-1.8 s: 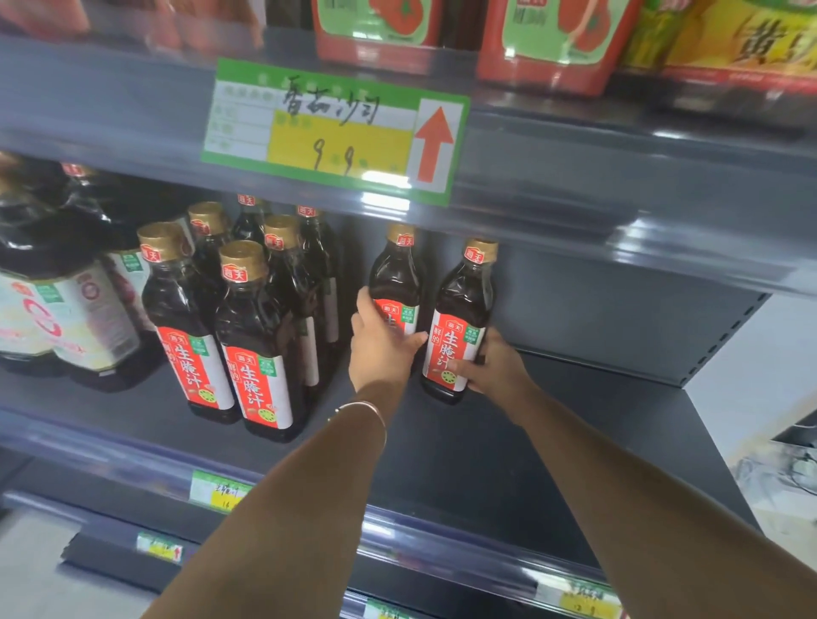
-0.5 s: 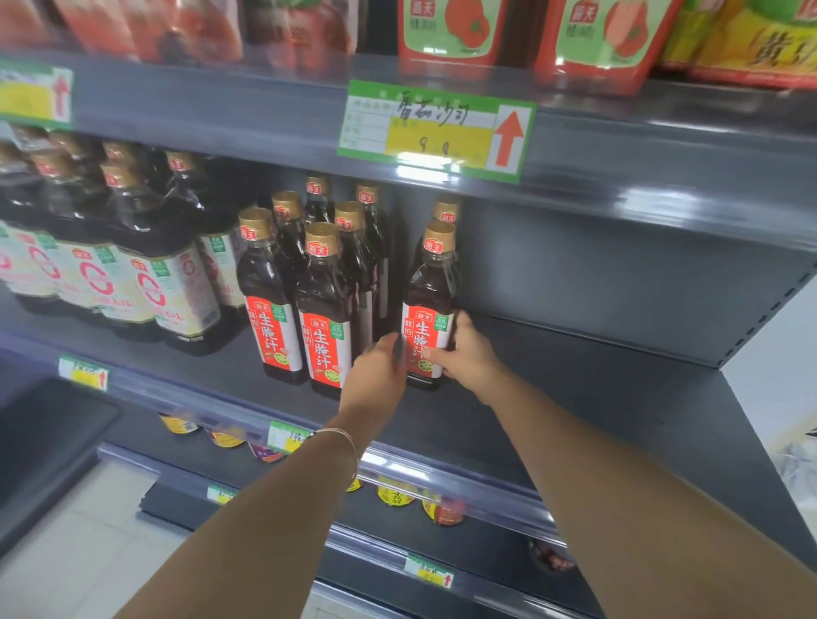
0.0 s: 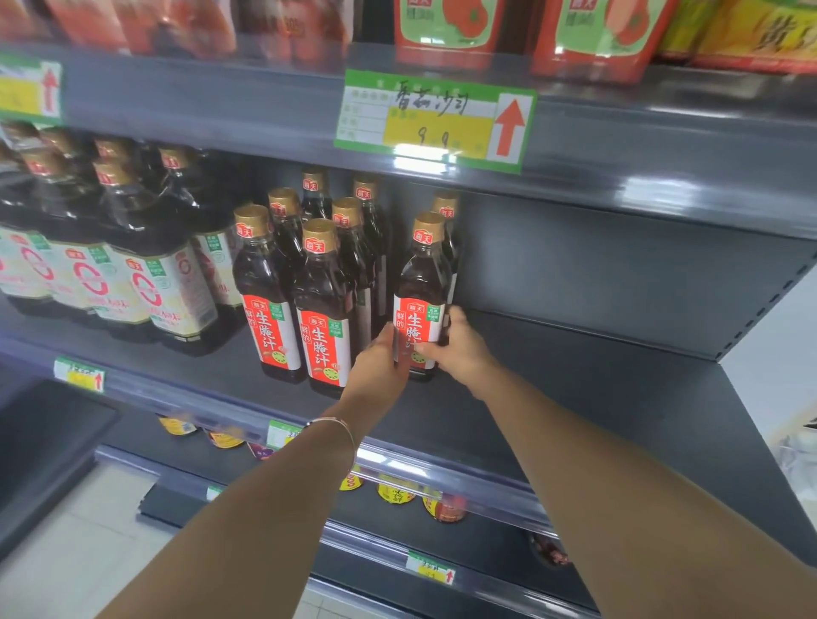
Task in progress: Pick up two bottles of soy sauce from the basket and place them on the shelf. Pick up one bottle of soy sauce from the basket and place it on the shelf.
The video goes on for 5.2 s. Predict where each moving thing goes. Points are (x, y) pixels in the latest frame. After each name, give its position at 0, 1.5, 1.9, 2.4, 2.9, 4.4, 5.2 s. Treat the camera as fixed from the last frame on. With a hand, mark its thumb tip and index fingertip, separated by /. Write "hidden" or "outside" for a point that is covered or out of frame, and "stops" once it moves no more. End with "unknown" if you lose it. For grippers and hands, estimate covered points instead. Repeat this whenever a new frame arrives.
gold-capped soy sauce bottle with red label: (420, 300) hidden hidden hidden hidden (435, 273) (435, 273)
gold-capped soy sauce bottle with red label: hidden outside outside outside outside outside (424, 354)
right hand: (415, 345)/(437, 313) outside outside outside outside outside (383, 395)/(421, 358)

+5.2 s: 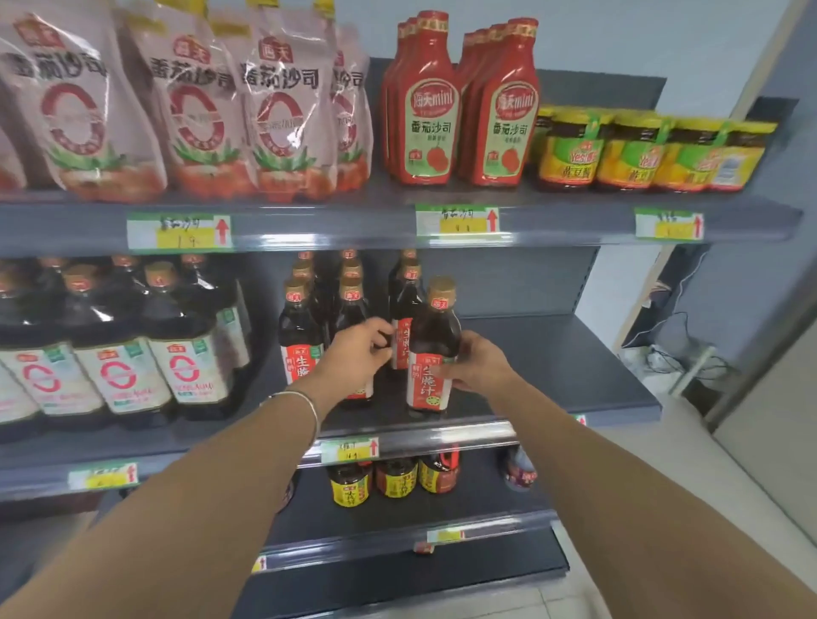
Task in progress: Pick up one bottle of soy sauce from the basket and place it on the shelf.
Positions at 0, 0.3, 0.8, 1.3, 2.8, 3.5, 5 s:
gold-capped soy sauce bottle with red label: (433, 348) (409, 343) (406, 343) (403, 342) (412, 335) (405, 333) (403, 334)
left hand: (388, 349)/(392, 330) (388, 349)/(384, 326) (416, 339)/(393, 316) (432, 331)/(396, 300) (418, 347)/(391, 303) (426, 349)/(385, 307) (425, 353)/(376, 313)
right hand: (431, 374)/(440, 348) (410, 362)/(416, 342) (423, 363)/(415, 345) (416, 329)/(403, 336) (428, 324)/(428, 315) (409, 330)/(407, 310) (409, 350)/(405, 334)

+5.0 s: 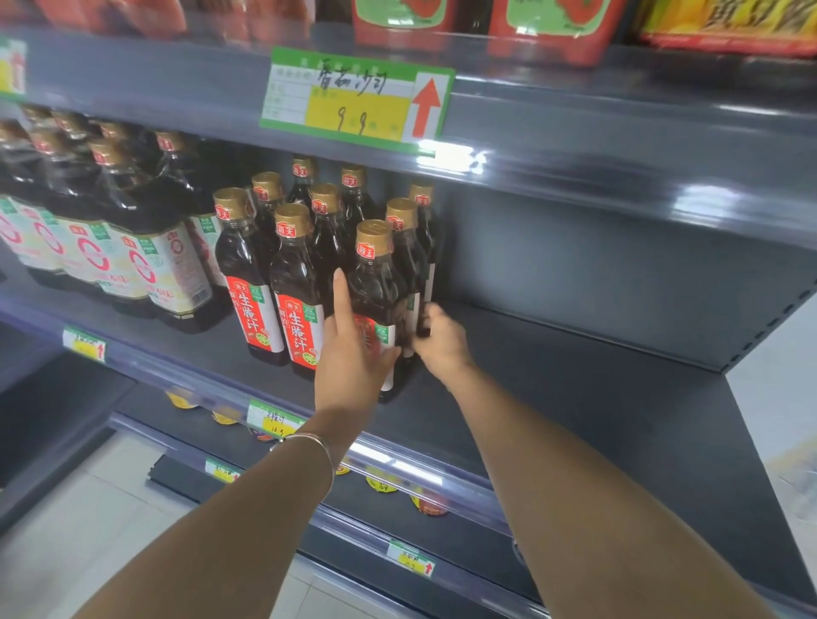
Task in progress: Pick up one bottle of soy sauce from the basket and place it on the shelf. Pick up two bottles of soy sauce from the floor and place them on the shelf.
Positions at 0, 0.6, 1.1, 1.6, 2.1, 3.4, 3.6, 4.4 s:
left hand: (397, 346)/(333, 267) (398, 347)/(330, 266) (350, 401)/(358, 380) outside unknown
right hand: (403, 333)/(412, 312) (400, 337)/(415, 312) (414, 390)/(432, 358) outside unknown

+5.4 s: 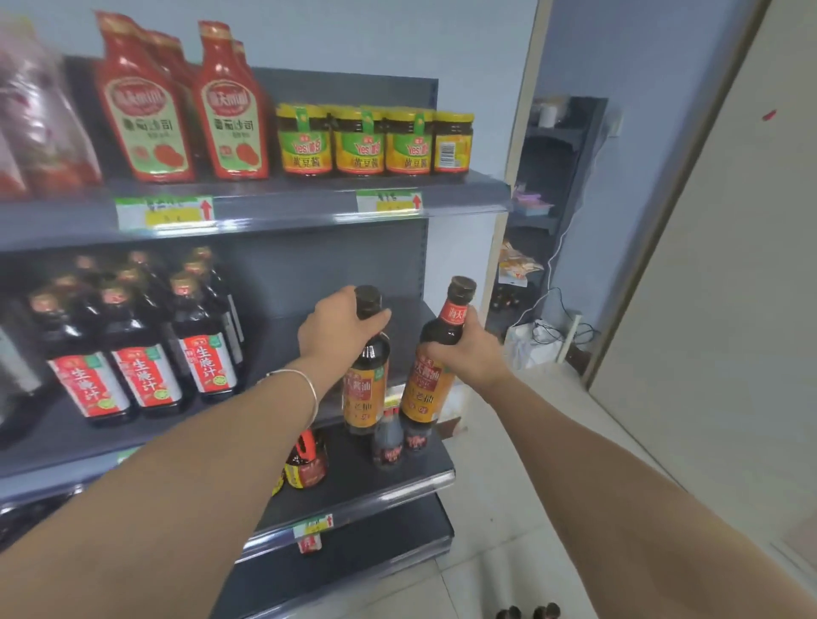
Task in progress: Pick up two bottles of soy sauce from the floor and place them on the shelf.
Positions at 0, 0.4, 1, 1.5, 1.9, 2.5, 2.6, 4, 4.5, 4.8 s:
black-capped soy sauce bottle with yellow label: (366, 368) (326, 331) (311, 334) (308, 331) (304, 319) (285, 298) (285, 298) (295, 280) stops
black-capped soy sauce bottle with yellow label: (434, 357) (387, 297) (367, 289) (366, 293) (364, 286) (342, 277) stops
left hand: (388, 304)/(364, 299) (343, 262)/(320, 266) (325, 254)/(311, 273) (333, 311)/(305, 285) (336, 315)/(307, 292) (316, 320)/(296, 303) (316, 320)/(296, 303) (431, 378)/(429, 372) outside/(627, 611) outside
right hand: (423, 347)/(443, 321) (375, 304)/(387, 281) (355, 295)/(361, 275) (350, 323)/(375, 305) (354, 327)/(373, 305) (333, 317)/(349, 303) (334, 316)/(350, 303) (477, 382)/(480, 369) outside outside

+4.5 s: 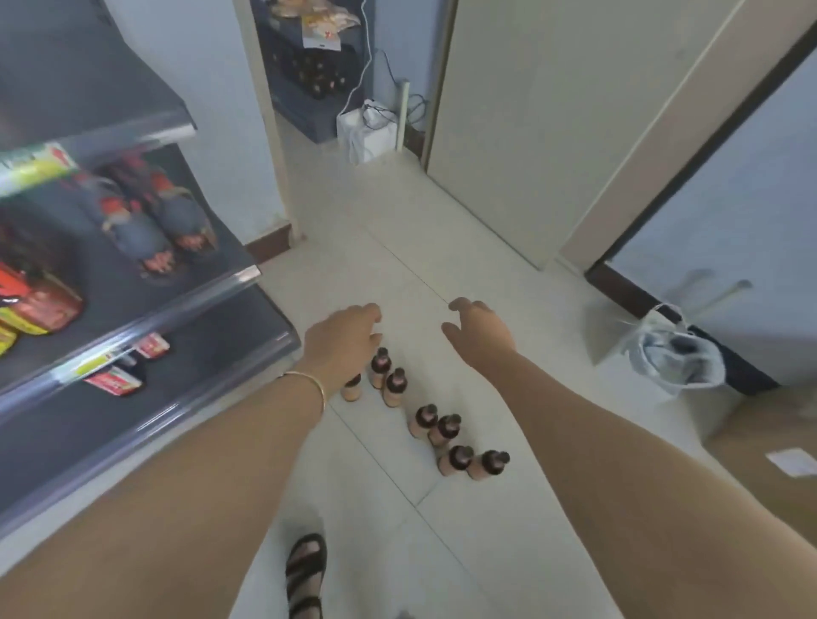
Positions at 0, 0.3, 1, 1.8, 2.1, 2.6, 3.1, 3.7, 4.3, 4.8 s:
black-capped soy sauce bottle with yellow label: (423, 420) (423, 420) (423, 420) (430, 416) (424, 396) (355, 303) (29, 199) outside outside outside
black-capped soy sauce bottle with yellow label: (444, 430) (444, 430) (444, 430) (447, 418) (456, 394) (406, 299) (113, 177) outside outside outside
left hand: (377, 327)/(375, 313) (427, 375)/(424, 369) (433, 415)/(433, 397) (430, 413)/(427, 404) (425, 389)/(421, 379) (370, 280)/(358, 264) (56, 125)/(10, 90) outside outside outside
right hand: (449, 321)/(452, 302) (479, 379)/(482, 362) (455, 425)/(464, 406) (445, 420)/(449, 411) (453, 394)/(456, 387) (410, 282)/(423, 282) (152, 137)/(187, 127) outside outside outside

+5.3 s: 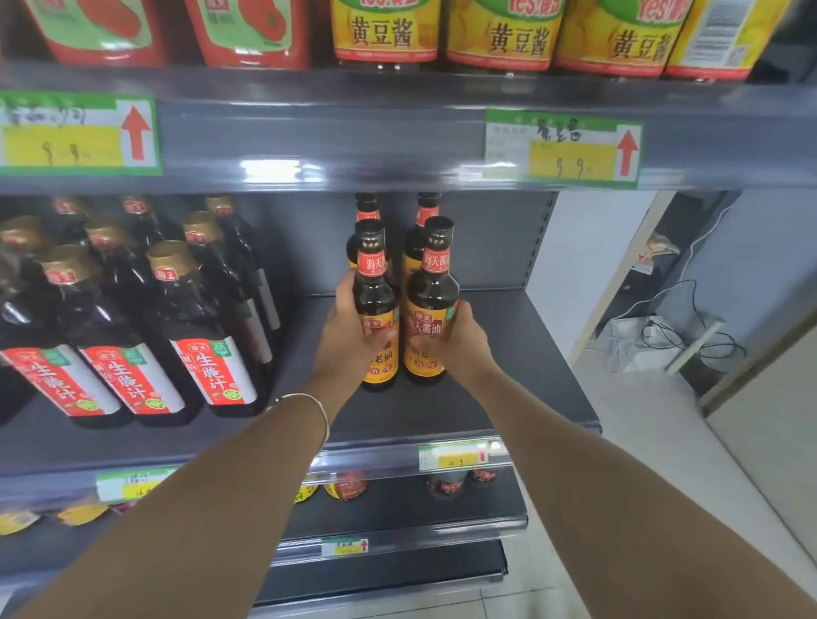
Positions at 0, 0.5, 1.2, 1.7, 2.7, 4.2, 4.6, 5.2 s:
left hand: (394, 328)/(366, 269) (397, 328)/(361, 280) (396, 324)/(359, 276) (406, 372)/(395, 351) outside outside outside outside
right hand: (411, 341)/(441, 309) (415, 344)/(441, 314) (420, 344)/(443, 311) (486, 371)/(493, 340) outside outside outside outside

